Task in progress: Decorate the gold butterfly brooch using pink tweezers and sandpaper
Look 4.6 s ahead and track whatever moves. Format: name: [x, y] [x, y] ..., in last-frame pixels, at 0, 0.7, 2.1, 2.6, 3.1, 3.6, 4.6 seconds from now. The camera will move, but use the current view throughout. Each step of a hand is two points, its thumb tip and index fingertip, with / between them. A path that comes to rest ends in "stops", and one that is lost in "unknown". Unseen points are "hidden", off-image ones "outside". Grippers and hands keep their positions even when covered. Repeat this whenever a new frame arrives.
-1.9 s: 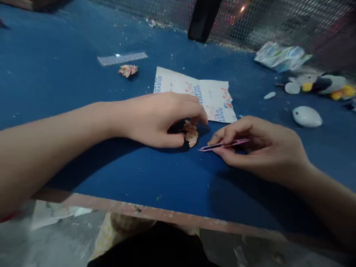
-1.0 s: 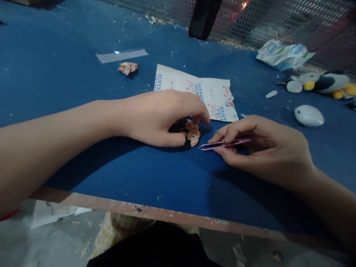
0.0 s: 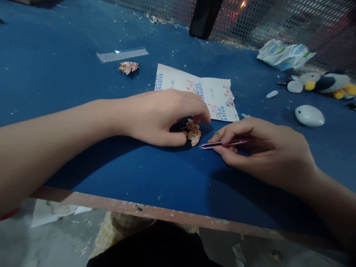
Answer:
left hand: [185, 135]/[209, 134] [185, 134]/[210, 134] [185, 133]/[207, 130] [184, 132]/[204, 128] [184, 130]/[205, 128] [185, 131]/[205, 129] [186, 135]/[209, 136]
right hand: [212, 148]/[218, 144] [212, 150]/[217, 144] [214, 146]/[219, 138] [213, 145]/[217, 139] [212, 146]/[217, 140] [212, 145]/[214, 139] [216, 151]/[216, 153]

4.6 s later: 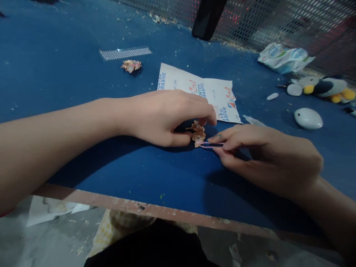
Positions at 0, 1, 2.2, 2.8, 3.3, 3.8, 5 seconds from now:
pink tweezers: [221, 145] [221, 144] [230, 137] [237, 135] [228, 148] stops
left hand: [188, 135]/[212, 136] [188, 135]/[212, 136] [191, 135]/[207, 137] [189, 136]/[197, 138] stops
right hand: [218, 152]/[219, 153] [217, 151]/[218, 151] [220, 141]/[226, 143] [226, 135]/[222, 131] [219, 147]/[215, 146] [216, 149]/[209, 145] [219, 148]/[207, 145]

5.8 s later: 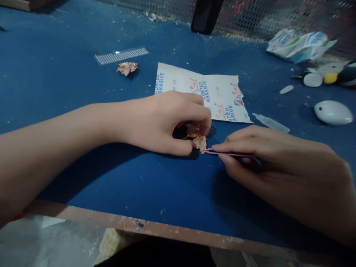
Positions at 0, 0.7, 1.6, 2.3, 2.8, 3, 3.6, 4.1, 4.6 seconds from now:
pink tweezers: [234, 154] [234, 152] [233, 155] [232, 154] [231, 154] [231, 154] [235, 155] [232, 155] [261, 142]
right hand: [225, 152]/[212, 151] [229, 151]/[215, 151] [227, 151]/[213, 153] [224, 151]/[211, 151] [223, 151]/[211, 152] [227, 151]/[212, 151] [226, 151]/[215, 153] [223, 152]/[211, 154] [242, 139]/[237, 135]

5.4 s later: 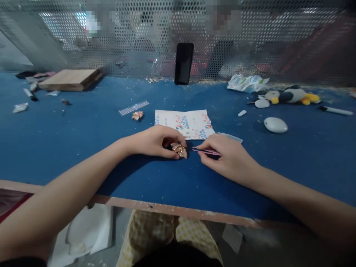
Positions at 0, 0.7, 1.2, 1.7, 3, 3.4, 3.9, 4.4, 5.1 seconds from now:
pink tweezers: [207, 151] [210, 152] [210, 144] [211, 145] [216, 144] [215, 147] [232, 126] [228, 130] [229, 129]
left hand: [180, 159]/[185, 151] [178, 148]/[184, 142] [179, 143]/[183, 142] [175, 140]/[180, 143] [188, 142]/[189, 143] [189, 143]/[186, 147] [174, 124]/[171, 131] [166, 120]/[165, 127] [170, 126]/[177, 125]
right hand: [201, 152]/[199, 153] [202, 153]/[195, 151] [204, 144]/[198, 145] [202, 146]/[197, 148] [205, 145]/[200, 139] [204, 147]/[198, 143] [222, 125]/[216, 125] [224, 126]/[224, 128] [194, 125]/[187, 126]

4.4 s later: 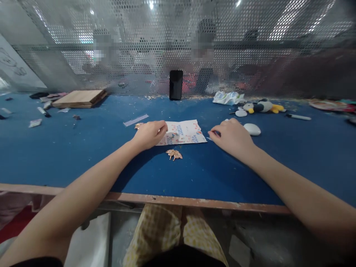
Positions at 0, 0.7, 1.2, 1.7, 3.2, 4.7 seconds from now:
left hand: [164, 128]/[164, 134] [168, 133]/[174, 132] [170, 132]/[176, 133] [188, 133]/[186, 135] [182, 134]/[182, 138] [170, 131]/[169, 132]
right hand: [211, 131]/[212, 133] [187, 131]/[181, 133] [185, 132]/[182, 136] [189, 132]/[183, 134] [186, 134]/[185, 135] [187, 136]/[184, 138]

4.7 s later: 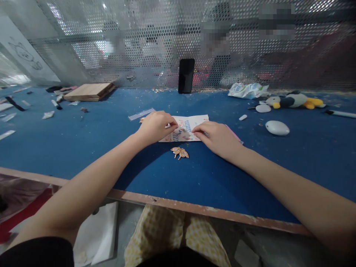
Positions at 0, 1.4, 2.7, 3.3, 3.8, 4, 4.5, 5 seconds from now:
left hand: [176, 126]/[176, 128] [176, 135]/[177, 137] [183, 132]/[184, 127] [189, 132]/[189, 125] [185, 133]/[186, 135] [186, 132]/[184, 136] [188, 135]/[185, 138] [185, 142]/[184, 145]
right hand: [195, 133]/[192, 135] [194, 134]/[192, 137] [190, 132]/[189, 134] [194, 129]/[194, 135] [194, 134]/[193, 137] [192, 133]/[192, 135] [192, 136]/[197, 144] [190, 142]/[193, 147]

